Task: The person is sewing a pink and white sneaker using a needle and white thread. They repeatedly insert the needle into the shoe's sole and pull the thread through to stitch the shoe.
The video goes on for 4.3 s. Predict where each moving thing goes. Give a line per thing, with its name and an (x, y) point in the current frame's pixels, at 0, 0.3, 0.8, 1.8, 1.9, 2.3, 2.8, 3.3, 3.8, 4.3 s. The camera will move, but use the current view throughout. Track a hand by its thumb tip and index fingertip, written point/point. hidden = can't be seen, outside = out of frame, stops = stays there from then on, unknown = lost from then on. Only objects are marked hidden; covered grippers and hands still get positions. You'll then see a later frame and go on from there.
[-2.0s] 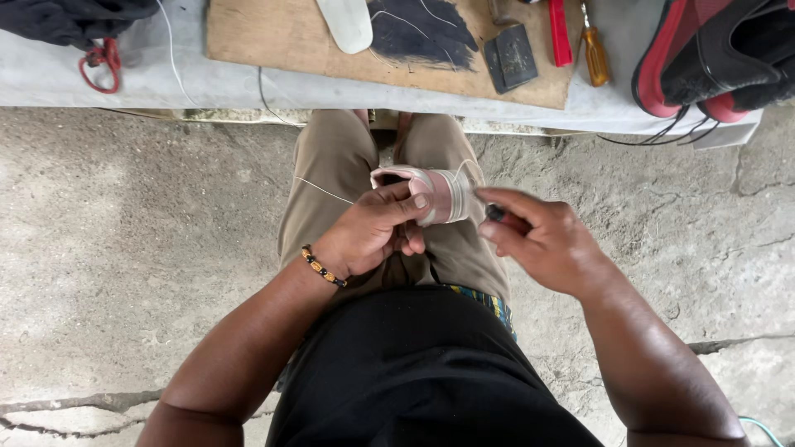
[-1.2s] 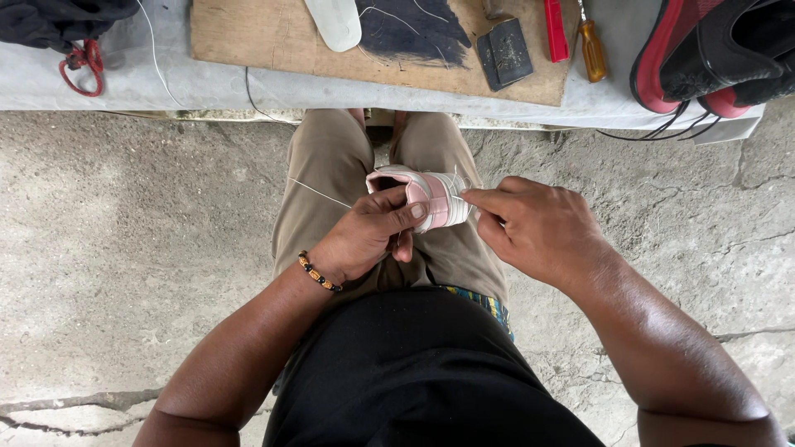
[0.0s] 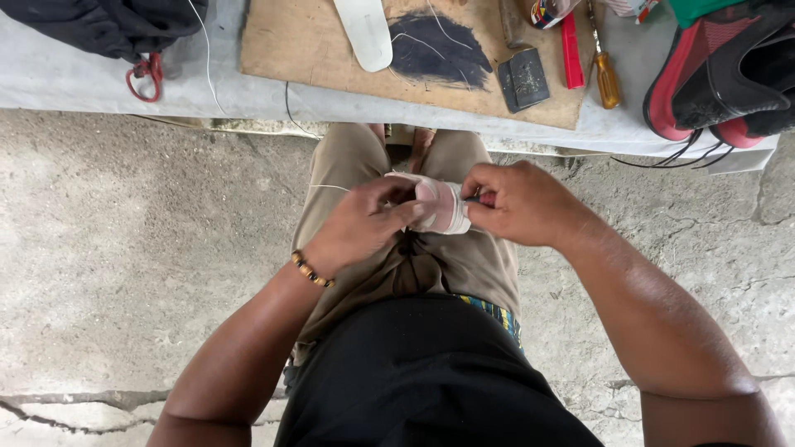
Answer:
red-handled stitching needle: (479, 199) (481, 206) (475, 207) (503, 200) (489, 214) (491, 209) (474, 197) (479, 201) (481, 201) (523, 241)
white thread: (333, 187) (384, 189) (337, 193) (335, 190) (334, 189) (383, 182) (369, 180) (385, 193) (398, 195) (485, 206)
left hand: (421, 209)/(416, 198) (364, 191)/(367, 189) (416, 209)/(433, 197) (416, 206)/(426, 191) (416, 205)/(425, 189) (366, 183)/(373, 173) (338, 173)/(336, 162) (375, 187)/(376, 168) (390, 190)/(396, 172) (443, 212)/(450, 191)
right hand: (468, 212)/(468, 202) (480, 217)/(481, 204) (465, 213)/(479, 205) (463, 216)/(501, 198) (465, 226)/(473, 209) (495, 216)/(481, 208) (485, 199)/(477, 189) (483, 207)/(475, 194) (490, 206)/(483, 194) (520, 234)/(491, 234)

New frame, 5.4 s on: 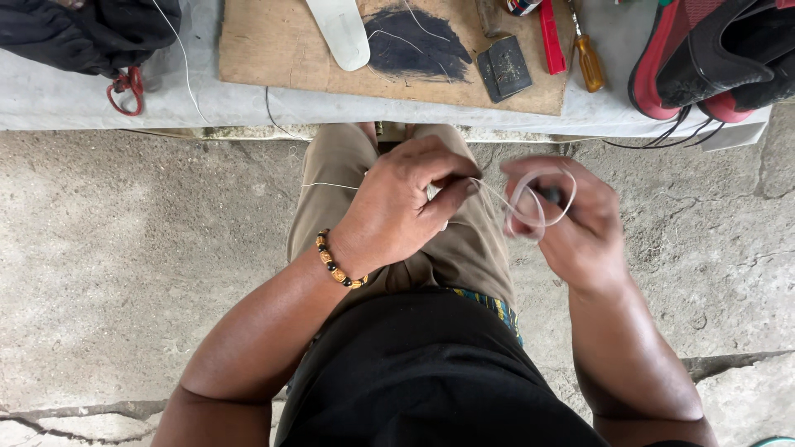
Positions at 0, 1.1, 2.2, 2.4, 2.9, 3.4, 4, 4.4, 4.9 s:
pink and white sneaker: (434, 195) (415, 201) (409, 200) (413, 202) (421, 202) (422, 203) (429, 201) (427, 200) (424, 197)
red-handled stitching needle: (547, 199) (471, 196) (474, 202) (502, 202) (469, 221) (469, 219) (468, 206) stops
white thread: (509, 202) (380, 202) (372, 190) (340, 183) (317, 207) (317, 207) (317, 207) (317, 207) (311, 196)
left hand: (475, 186)/(478, 181) (370, 196)/(358, 212) (359, 186)/(334, 201) (364, 197)/(349, 188) (405, 199)/(417, 208) (405, 200)/(419, 207) (417, 202)/(431, 208) (418, 199)/(430, 208) (397, 188)/(386, 173)
right hand: (516, 201)/(504, 180) (464, 193)/(453, 174) (435, 207)/(468, 207) (461, 200)/(469, 197) (463, 224)/(456, 199) (475, 221)/(456, 200) (472, 209)/(465, 206) (462, 207)/(468, 209) (459, 204)/(469, 195)

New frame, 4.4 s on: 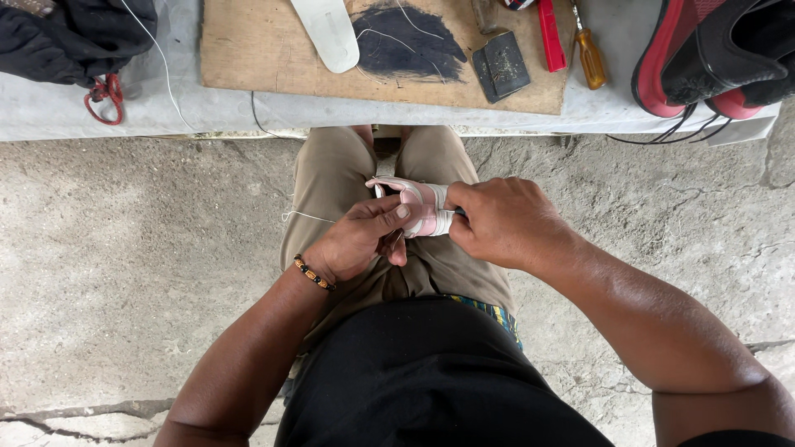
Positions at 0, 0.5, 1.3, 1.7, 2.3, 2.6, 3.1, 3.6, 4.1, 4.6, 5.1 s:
red-handled stitching needle: (458, 212) (459, 208) (458, 204) (454, 207) (456, 211) (484, 204) (483, 208) (453, 198) (453, 198) (457, 206) (482, 217)
white thread: (311, 217) (300, 206) (374, 203) (303, 178) (320, 182) (319, 183) (455, 200) (355, 182) (358, 182) (362, 196) (459, 207)
left hand: (411, 207)/(424, 215) (387, 198)/(377, 181) (361, 212)/(343, 190) (385, 203)/(397, 197) (401, 215)/(424, 209) (397, 213)/(414, 208) (384, 200)/(391, 187) (328, 175)/(326, 166) (339, 180)/(337, 167) (350, 181)/(346, 166) (390, 203)/(401, 180)
right hand: (455, 215)/(462, 216) (453, 212)/(463, 201) (459, 215)/(469, 206) (456, 215)/(467, 207) (457, 220)/(467, 207) (456, 217)/(499, 203) (481, 211)/(466, 206) (466, 201)/(458, 194) (467, 202)/(460, 194) (470, 209)/(464, 200) (478, 228)/(465, 219)

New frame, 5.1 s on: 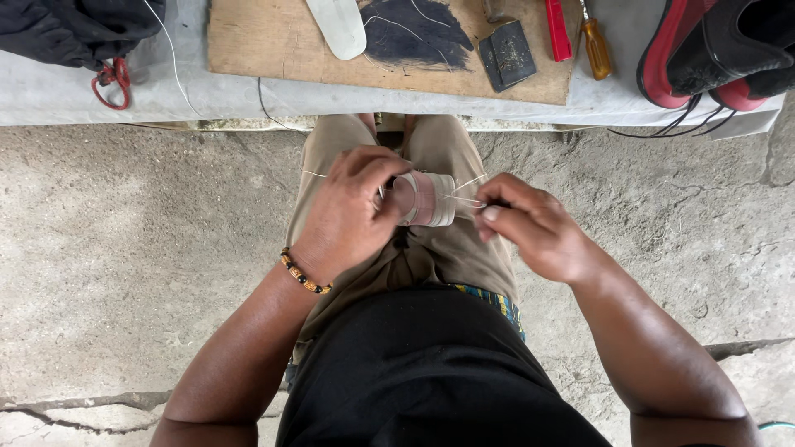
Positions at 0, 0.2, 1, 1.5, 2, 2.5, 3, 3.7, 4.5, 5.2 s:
pink and white sneaker: (422, 199) (437, 199) (438, 196) (423, 200) (423, 200) (423, 200) (415, 197) (416, 195) (433, 194) (426, 190)
red-handled stitching needle: (489, 206) (549, 241) (588, 215) (528, 215) (523, 205) (485, 195) (481, 201) (474, 209) (501, 207) (480, 202)
white thread: (466, 196) (503, 206) (538, 203) (506, 189) (467, 179) (454, 161) (464, 184) (465, 183) (462, 144) (462, 144)
left hand: (397, 191)/(409, 168) (453, 208)/(459, 189) (467, 204)/(471, 192) (437, 160)/(450, 142) (375, 206)/(370, 189) (380, 202)/(381, 196) (384, 204)/(393, 192) (384, 193)/(365, 197) (424, 186)/(423, 193) (418, 189)/(424, 195)
right hand: (485, 217)/(472, 208) (555, 237)/(520, 225) (549, 216)/(544, 197) (511, 206)/(501, 205) (506, 201)/(507, 165) (465, 193)/(461, 181) (460, 198)/(469, 210) (435, 206)/(468, 204) (499, 211)/(484, 195) (476, 200)/(462, 183)

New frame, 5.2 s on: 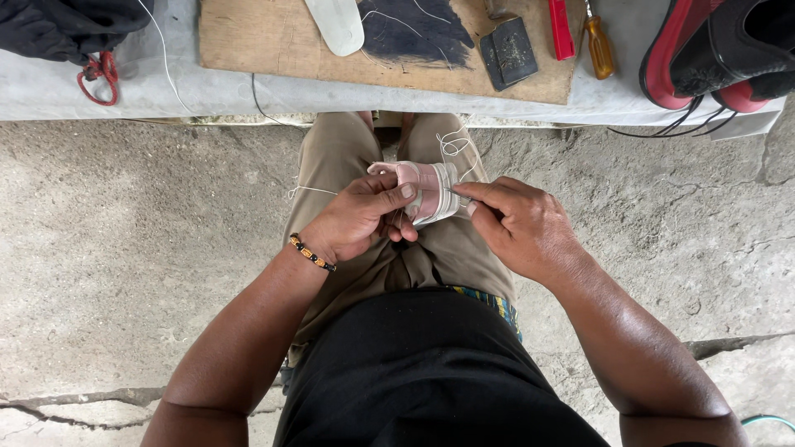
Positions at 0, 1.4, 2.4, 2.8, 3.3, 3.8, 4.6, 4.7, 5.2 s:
red-handled stitching needle: (477, 204) (470, 187) (465, 192) (491, 185) (498, 212) (464, 173) (484, 200) (512, 226) (509, 202)
white thread: (455, 144) (455, 144) (453, 142) (453, 145) (457, 149) (451, 143) (461, 179) (472, 195) (519, 172)
left hand: (414, 189)/(420, 195) (391, 190)/(362, 176) (408, 203)/(428, 198) (403, 198)/(414, 190) (384, 183)/(390, 175) (337, 167)/(337, 159) (360, 165)/(363, 157) (402, 179)/(403, 163) (515, 181)/(515, 167)
right hand: (474, 202)/(459, 184) (464, 201)/(469, 187) (461, 202)/(472, 190) (453, 203)/(506, 186) (490, 190)/(474, 190) (474, 162)/(464, 161) (484, 206)/(466, 203) (507, 218)/(480, 215) (473, 206)/(470, 196)

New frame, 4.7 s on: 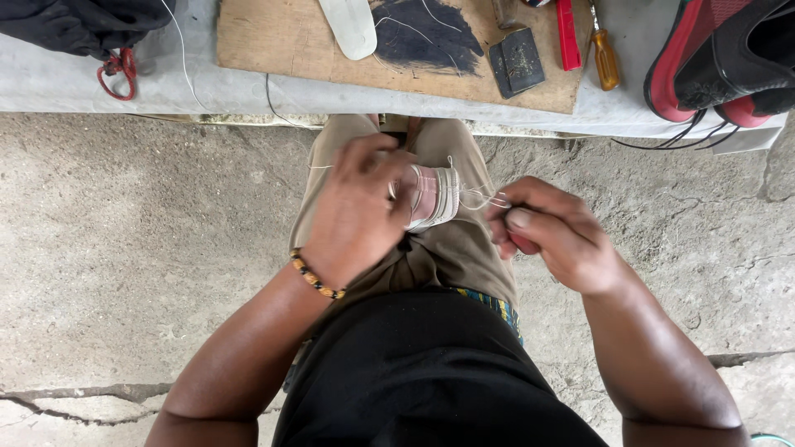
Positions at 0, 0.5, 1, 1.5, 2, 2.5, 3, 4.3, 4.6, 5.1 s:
pink and white sneaker: (430, 196) (439, 194) (449, 192) (428, 199) (428, 199) (422, 196) (416, 194) (427, 195) stops
red-handled stitching needle: (518, 231) (514, 207) (603, 222) (554, 204) (488, 196) (503, 200) (478, 200) (471, 210) (466, 201) hidden
white thread: (479, 199) (526, 177) (556, 183) (493, 199) (471, 179) (473, 185) (381, 190) (478, 171) stops
left hand: (410, 182)/(412, 166) (523, 185)/(524, 172) (481, 197)/(484, 187) (440, 146)/(451, 135) (375, 189)/(370, 182) (390, 199)/(397, 184) (366, 188)/(347, 204) (417, 191)/(430, 196) (430, 191)/(441, 199) (428, 189)/(428, 207)
right hand: (514, 222)/(486, 219) (479, 210)/(476, 200) (563, 223)/(557, 204) (529, 196)/(522, 193) (475, 196)/(466, 156) (469, 201)/(475, 194) (444, 204)/(465, 204) (479, 217)/(460, 202) (480, 217)/(477, 213) (464, 212)/(470, 207)

